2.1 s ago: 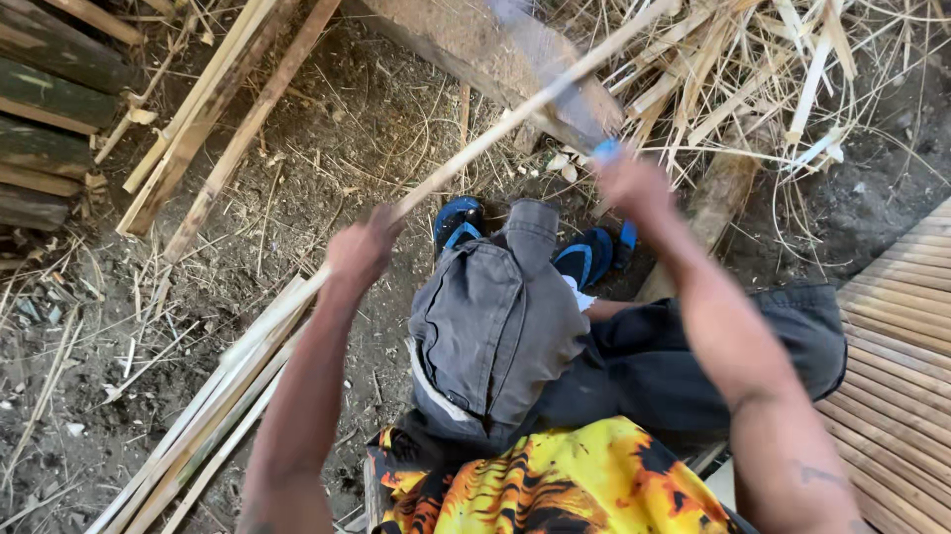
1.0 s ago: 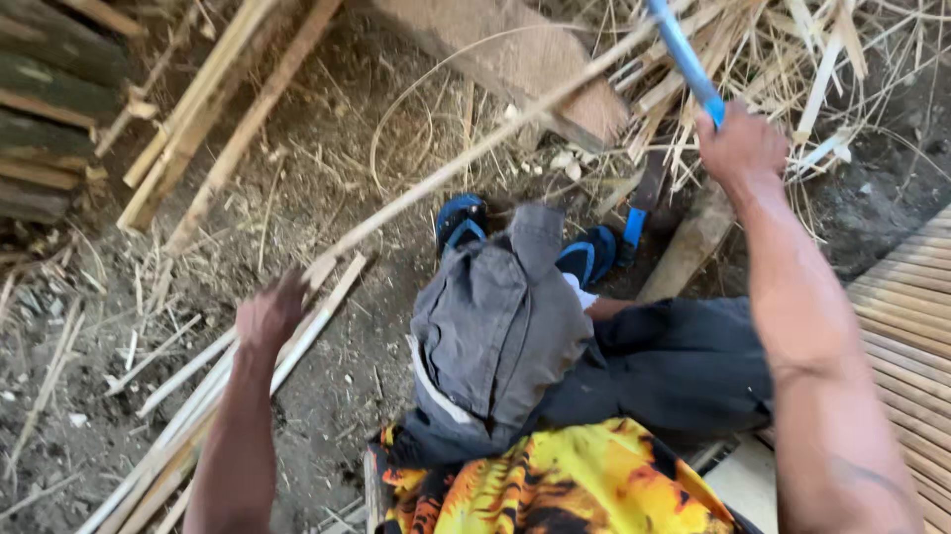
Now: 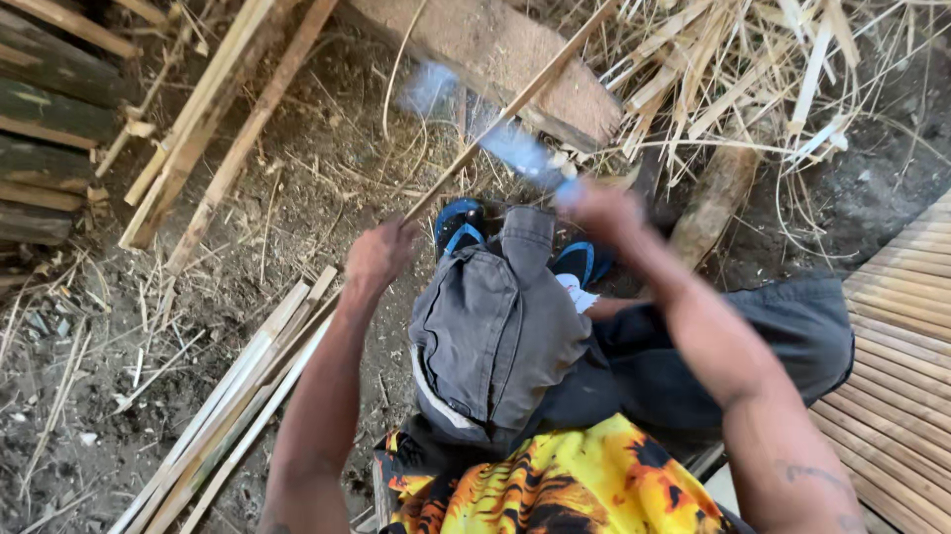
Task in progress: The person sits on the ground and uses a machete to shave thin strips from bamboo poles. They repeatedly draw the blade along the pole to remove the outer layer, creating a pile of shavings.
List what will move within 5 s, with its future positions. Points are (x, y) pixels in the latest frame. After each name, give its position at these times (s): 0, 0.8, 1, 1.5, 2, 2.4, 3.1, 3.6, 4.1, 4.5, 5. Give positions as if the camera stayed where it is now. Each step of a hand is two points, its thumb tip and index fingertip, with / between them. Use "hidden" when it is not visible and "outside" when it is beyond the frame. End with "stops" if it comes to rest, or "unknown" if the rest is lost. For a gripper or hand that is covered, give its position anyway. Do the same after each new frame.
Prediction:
machete with blue handle: (508, 145) (608, 75) (603, 79) (510, 140) (457, 214) (653, 65) (450, 216) (489, 156) (628, 80) (616, 81) (738, 56)
long thin bamboo strip: (453, 168) (420, 211) (440, 171) (429, 201) (435, 195) (419, 211) (420, 208) (416, 197) (425, 234) (520, 119) (428, 217)
left hand: (412, 226)/(401, 236) (369, 243)/(353, 233) (483, 132)/(467, 132) (447, 195)/(444, 187) (418, 223)/(403, 231) (381, 259)/(364, 269) (410, 244)/(401, 251) (392, 225)/(396, 219) (429, 247)/(416, 234) (493, 151)/(502, 118) (373, 281)/(368, 297)
right hand: (578, 204)/(579, 200) (635, 130)/(662, 135) (612, 141)/(635, 145) (583, 166)/(605, 158) (541, 219)/(566, 212) (671, 124)/(686, 136) (551, 207)/(573, 204) (573, 198)/(594, 196) (645, 138)/(668, 145) (623, 149)/(639, 160) (730, 79)/(746, 95)

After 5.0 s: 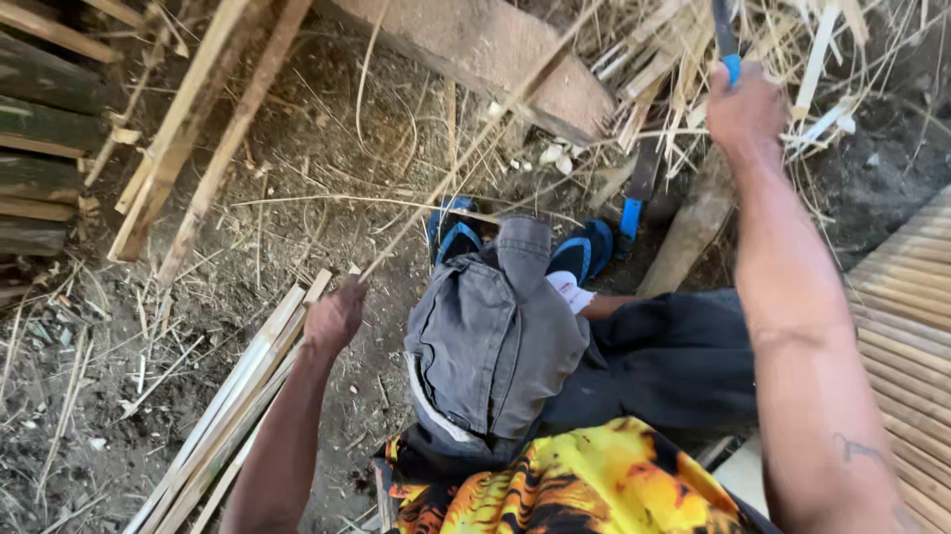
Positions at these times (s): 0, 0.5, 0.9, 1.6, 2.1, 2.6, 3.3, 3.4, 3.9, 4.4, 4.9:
machete with blue handle: (725, 37) (622, 54) (470, 138) (657, 46) (523, 92) (648, 50) (572, 87) (508, 119) (496, 147) (472, 184) (620, 49)
long thin bamboo strip: (416, 215) (433, 210) (418, 187) (405, 203) (423, 200) (417, 213) (445, 175) (455, 173) (443, 200) (442, 211) (442, 222)
left hand: (363, 283)/(359, 299) (397, 256)/(394, 278) (418, 201)/(405, 199) (353, 276)/(347, 266) (418, 218)/(415, 224) (353, 299)/(351, 299) (442, 182)/(439, 199) (446, 180)/(447, 204) (430, 213)/(430, 234) (411, 251)/(409, 271) (396, 290)/(394, 295)
right hand: (718, 62)/(735, 77) (651, 116)/(674, 114) (539, 202)/(557, 184) (671, 99)/(692, 111) (576, 161)/(601, 163) (666, 102)/(681, 106) (590, 162)/(605, 163) (552, 191)/(573, 187) (565, 195)/(581, 193) (589, 150)/(612, 145) (645, 106)/(671, 106)

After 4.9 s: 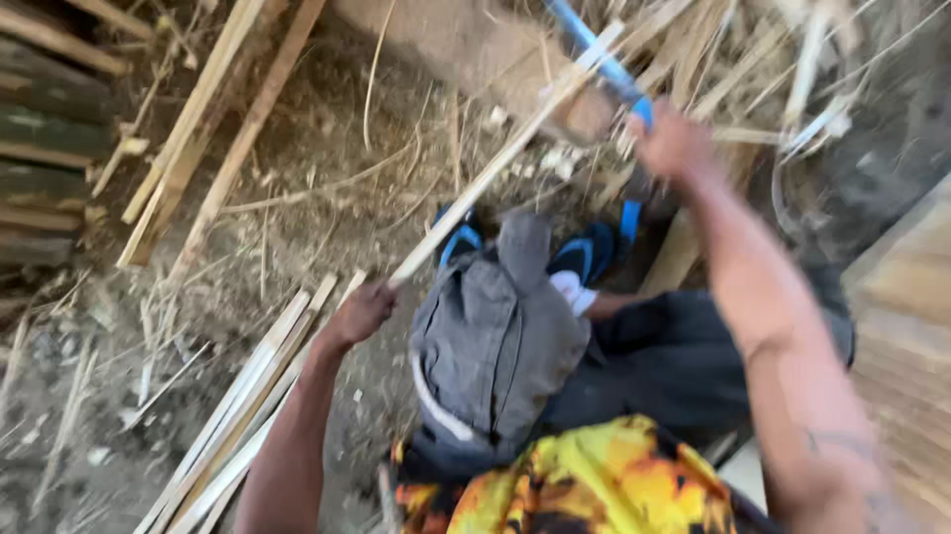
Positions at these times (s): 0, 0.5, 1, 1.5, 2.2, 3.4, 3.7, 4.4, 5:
machete with blue handle: (609, 67) (769, 90) (465, 201) (613, 92) (708, 56) (532, 107) (635, 39) (520, 95) (529, 100)
long thin bamboo strip: (438, 234) (422, 225) (418, 225) (410, 241) (409, 253) (387, 236) (342, 286) (236, 444) (191, 466)
left hand: (393, 301)/(391, 307) (397, 273)/(394, 282) (417, 235)/(410, 229) (410, 254)/(403, 261) (409, 262)/(406, 249) (395, 240)/(387, 244) (408, 227)/(391, 206) (325, 353)/(313, 344) (313, 299)/(304, 277)
right hand: (635, 120)/(659, 121) (759, 99)/(752, 117) (538, 220)/(552, 212) (638, 152)/(660, 144) (707, 90)/(709, 107) (581, 188)/(596, 177) (643, 90)/(665, 92) (569, 171)/(571, 180) (560, 179)/(562, 196)

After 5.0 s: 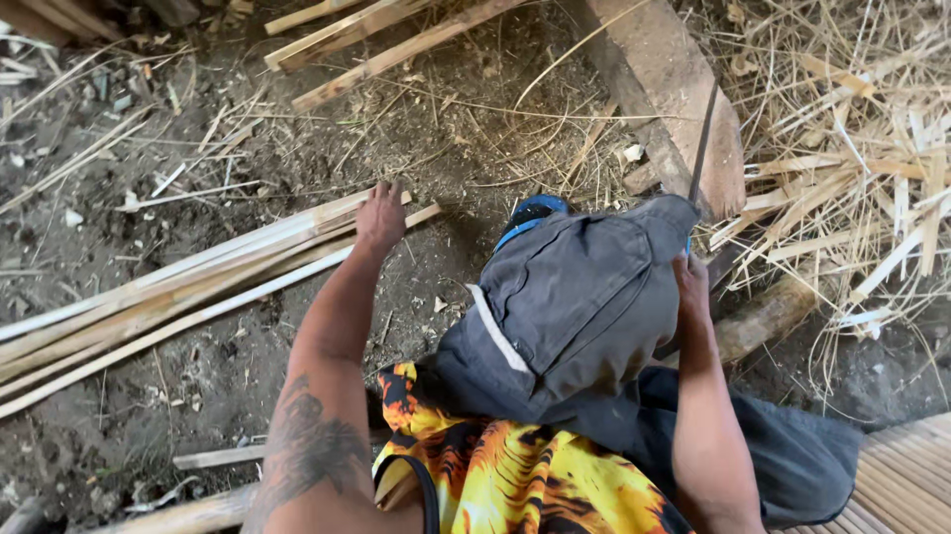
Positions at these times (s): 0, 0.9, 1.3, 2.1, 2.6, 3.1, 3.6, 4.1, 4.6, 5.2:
machete with blue handle: (698, 163) (706, 189) (732, 206) (737, 205) (770, 187) (721, 202) (730, 211) (703, 185) (712, 175) (712, 197)
long wide bamboo strip: (404, 52) (404, 52) (404, 52) (404, 52) (404, 52) (404, 52) (404, 52) (404, 52) (515, 47) (555, 90)
bunch of thin bamboo shavings: (542, 114) (542, 114) (483, 142) (639, 7) (673, 147) (543, 63) hidden hidden hidden hidden
left hand: (395, 209)/(399, 184) (429, 110)/(440, 79) (456, 121)/(454, 125) (634, 27)/outside (657, 149)/(636, 165) (613, 127)/(599, 132) (892, 70)/(880, 71) (494, 102)/(503, 58) (473, 82)/(451, 79) (430, 199)/(406, 205)
right hand: (677, 246)/(666, 261) (668, 250)/(654, 261) (684, 263)/(664, 272) (680, 264)/(663, 273) (714, 257)/(710, 250) (693, 255)/(689, 262) (700, 254)/(689, 266) (667, 257)/(661, 265) (664, 241)/(655, 249) (676, 252)/(669, 262)

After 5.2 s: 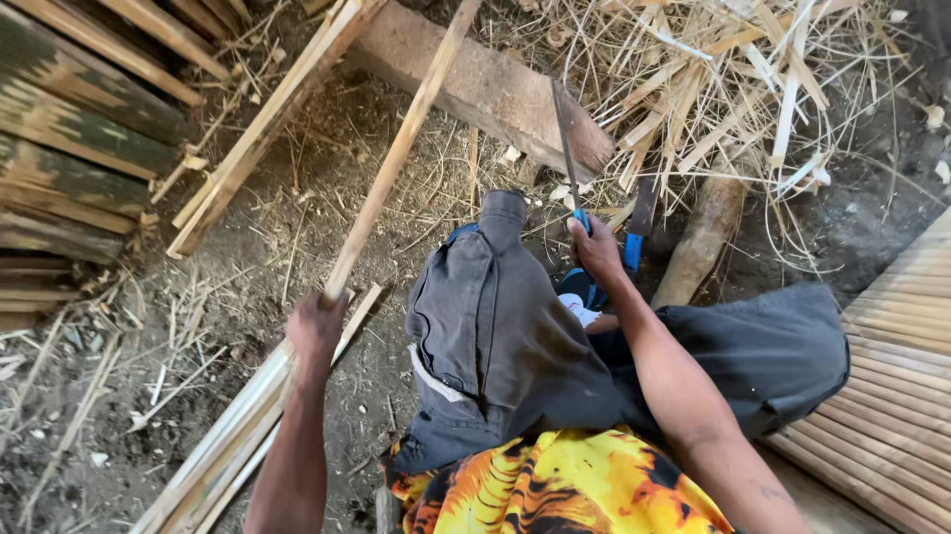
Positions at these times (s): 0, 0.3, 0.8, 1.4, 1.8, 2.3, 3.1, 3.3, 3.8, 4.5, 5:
machete with blue handle: (569, 163) (575, 164) (607, 136) (529, 138) (462, 198) (468, 189) (484, 155) (610, 94) (525, 153) (467, 192) (585, 110)
long wide bamboo strip: (398, 156) (437, 157) (528, 139) (506, 145) (500, 154) (476, 169) (421, 200) (415, 203) (398, 218) (384, 245) (396, 243)
left hand: (348, 298)/(330, 314) (377, 284)/(362, 290) (468, 199)/(469, 212) (439, 219)/(437, 228) (438, 220)/(430, 235) (449, 216)/(436, 215) (442, 205)/(423, 204) (405, 237)/(385, 226) (406, 225)/(388, 237) (382, 262)/(366, 271) (417, 240)/(416, 217)
right hand: (572, 221)/(574, 232) (570, 220)/(572, 232) (599, 216)/(616, 202) (591, 183)/(600, 193) (539, 237)/(557, 231) (544, 205)/(558, 212) (555, 192)/(573, 186) (638, 153)/(658, 157) (570, 206)/(588, 202) (550, 200)/(569, 196) (605, 160)/(622, 164)

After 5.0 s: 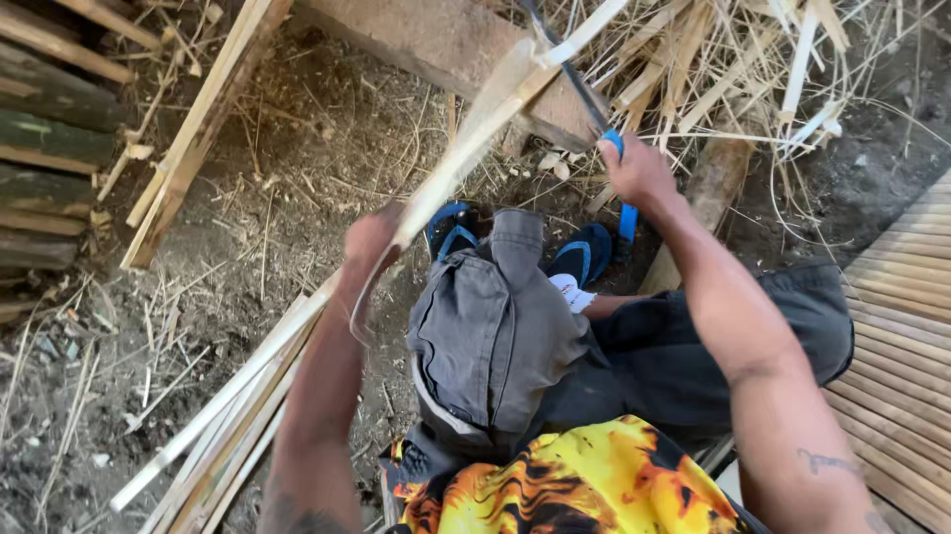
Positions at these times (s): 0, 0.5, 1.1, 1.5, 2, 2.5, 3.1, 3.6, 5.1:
machete with blue handle: (580, 86) (598, 80) (542, 104) (545, 97) (600, 73) (589, 93) (678, 90) (539, 119) (650, 104)
long wide bamboo strip: (379, 249) (368, 250) (366, 265) (355, 265) (352, 266) (389, 238) (374, 229) (383, 233) (388, 236)
split bamboo sliver: hidden hidden hidden hidden hidden (521, 107) (325, 123) (387, 122) (585, 134)
left hand: (402, 237)/(399, 212) (379, 266)/(354, 256) (373, 265)/(347, 254) (343, 307)/(317, 303) (357, 290)/(336, 292) (448, 183)/(435, 166) (348, 280)/(332, 268) (409, 175)/(367, 148) (516, 223)/(525, 189)
right hand: (603, 144)/(621, 145) (622, 131)/(641, 134) (576, 161)/(594, 158) (587, 173)/(592, 172) (622, 128)/(648, 130) (597, 144)/(618, 149) (677, 118)/(673, 130) (581, 183)/(559, 206) (591, 145)/(578, 169)

